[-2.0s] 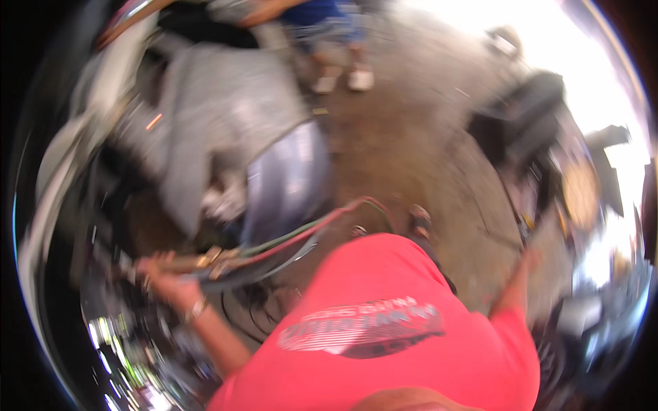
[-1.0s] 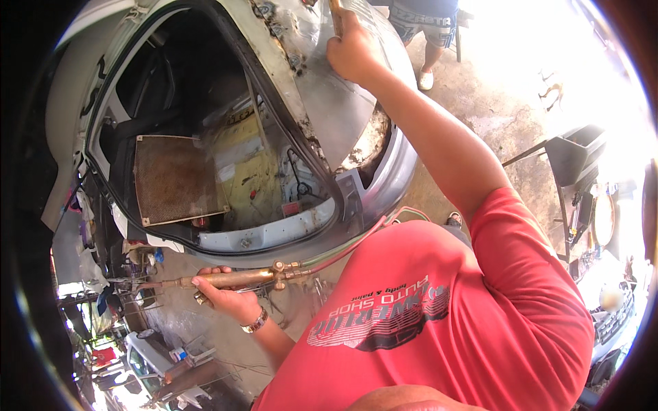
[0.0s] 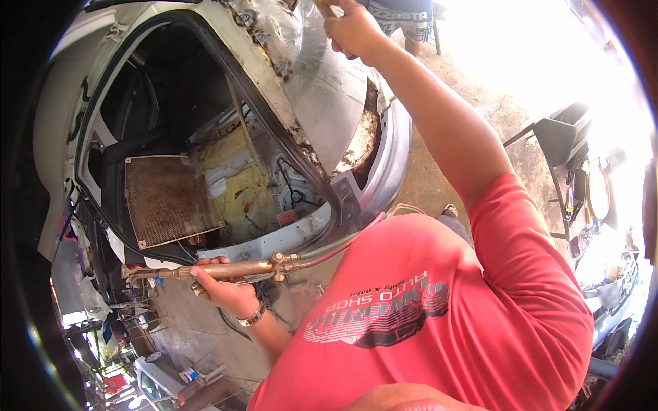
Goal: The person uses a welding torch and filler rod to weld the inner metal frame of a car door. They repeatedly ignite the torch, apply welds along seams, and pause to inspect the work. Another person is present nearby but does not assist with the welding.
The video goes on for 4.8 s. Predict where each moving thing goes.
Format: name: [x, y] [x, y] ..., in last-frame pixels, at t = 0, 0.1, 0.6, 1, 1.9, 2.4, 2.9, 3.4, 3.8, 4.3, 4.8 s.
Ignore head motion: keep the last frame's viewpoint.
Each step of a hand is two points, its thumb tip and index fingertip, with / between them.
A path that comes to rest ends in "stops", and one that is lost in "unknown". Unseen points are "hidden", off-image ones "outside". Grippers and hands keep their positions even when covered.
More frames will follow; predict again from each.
brass welding torch: [228, 270] [230, 271] [230, 281] [230, 284] [234, 287] [237, 277] [281, 277] [455, 154] [493, 160] [446, 266] [414, 289]
wooden-handled hammer: [325, 10] [330, 9] [314, 19] [322, 17] [305, 13] outside outside [597, 233] [587, 232] [592, 228] [592, 228]
gold lighter: [198, 290] [198, 291] [200, 300] [201, 302] [203, 306] [204, 296] [227, 306] [439, 126] [524, 119] [456, 347] [393, 388]
left hand: [188, 270]/[205, 265] [189, 271]/[206, 266] [190, 282]/[207, 274] [190, 284]/[208, 277] [192, 288]/[207, 281] [198, 273]/[213, 267] [219, 271]/[241, 259] [464, 65]/[430, 86] [522, 63]/[480, 92] [485, 233]/[420, 223] [416, 277]/[377, 248]
right hand: [327, 26]/[325, 9] [326, 25]/[323, 6] [322, 38]/[326, 14] [331, 48]/[334, 26] [309, 37]/[314, 13] [311, 19]/[317, 0] [389, 49]/[390, 12] [569, 250]/[581, 239] [566, 242]/[575, 239] [574, 196]/[586, 194] [574, 191]/[586, 190]

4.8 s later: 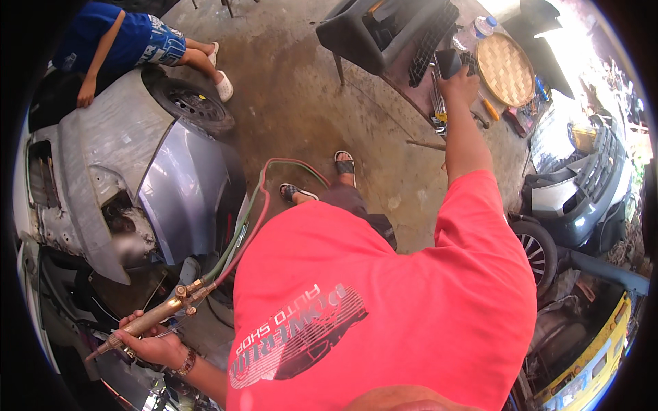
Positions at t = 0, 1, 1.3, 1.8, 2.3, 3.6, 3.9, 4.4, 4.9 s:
brass welding torch: [151, 319] [145, 299] [146, 298] [147, 299] [149, 299] [148, 294] stops
smartphone: [449, 65] [451, 86] [451, 90] [443, 93] stops
gold lighter: [129, 352] [119, 332] [120, 331] [122, 333] [125, 332] [124, 325] stops
left hand: [113, 334]/[123, 319] [104, 312]/[116, 295] [105, 311]/[117, 294] [107, 313]/[120, 297] [111, 314]/[123, 297] [110, 306]/[123, 290] stops
right hand: [441, 78]/[464, 70] [434, 96]/[470, 92] [439, 98]/[463, 99] [444, 96]/[466, 104] [432, 113]/[444, 92] [433, 139]/[439, 116] stops

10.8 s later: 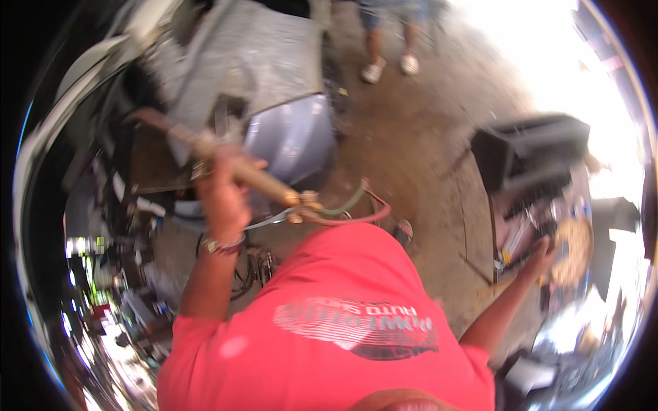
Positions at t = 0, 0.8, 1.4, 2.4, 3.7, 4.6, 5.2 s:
brass welding torch: [239, 170] [326, 65] [286, 58] [291, 32] [285, 38] [282, 42] [236, 35]
gold lighter: [200, 170] [272, 118] [215, 43] [208, 32] [202, 53] [202, 55] [207, 44]
thin bent filler wire: hidden [280, 144] [227, 69] [238, 42] [233, 62] [233, 67] [232, 48]
left hand: [216, 152]/[234, 151] [271, 103]/[301, 110] [201, 40]/[223, 35] [192, 34]/[215, 26] [188, 55]/[207, 47] [186, 61]/[206, 49] [217, 27]/[233, 28]
right hand: [542, 237]/[545, 235] [347, 167]/[339, 146] [303, 105]/[304, 96] [335, 40]/[327, 46] [326, 45]/[324, 55] [327, 48]/[323, 57] [294, 34]/[270, 50]

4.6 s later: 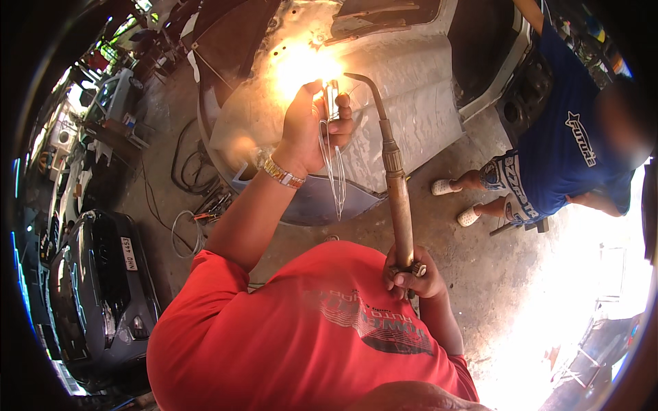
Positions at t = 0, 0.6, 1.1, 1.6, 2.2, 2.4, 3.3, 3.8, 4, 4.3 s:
brass welding torch: [398, 197] [364, 185] [304, 160] [353, 137] [349, 111] [347, 109] stops
gold lighter: [331, 101] [329, 153] [247, 155] [225, 100] [257, 68] [259, 68] stops
thin bent filler wire: [333, 167] [329, 225] [272, 149] [262, 79] [290, 51] [289, 52] [295, 46] stops
left hand: [312, 79]/[343, 101] [359, 165]/[377, 166] [257, 167]/[283, 136] [250, 100]/[259, 88] [284, 68]/[280, 58] [285, 67]/[282, 57] [288, 63]/[285, 53] stops
right hand: [396, 280]/[391, 264] [383, 282]/[364, 235] [317, 257]/[316, 252] [322, 238]/[334, 235] [334, 195]/[352, 189] [333, 192]/[350, 185] [328, 189]/[345, 185] stops

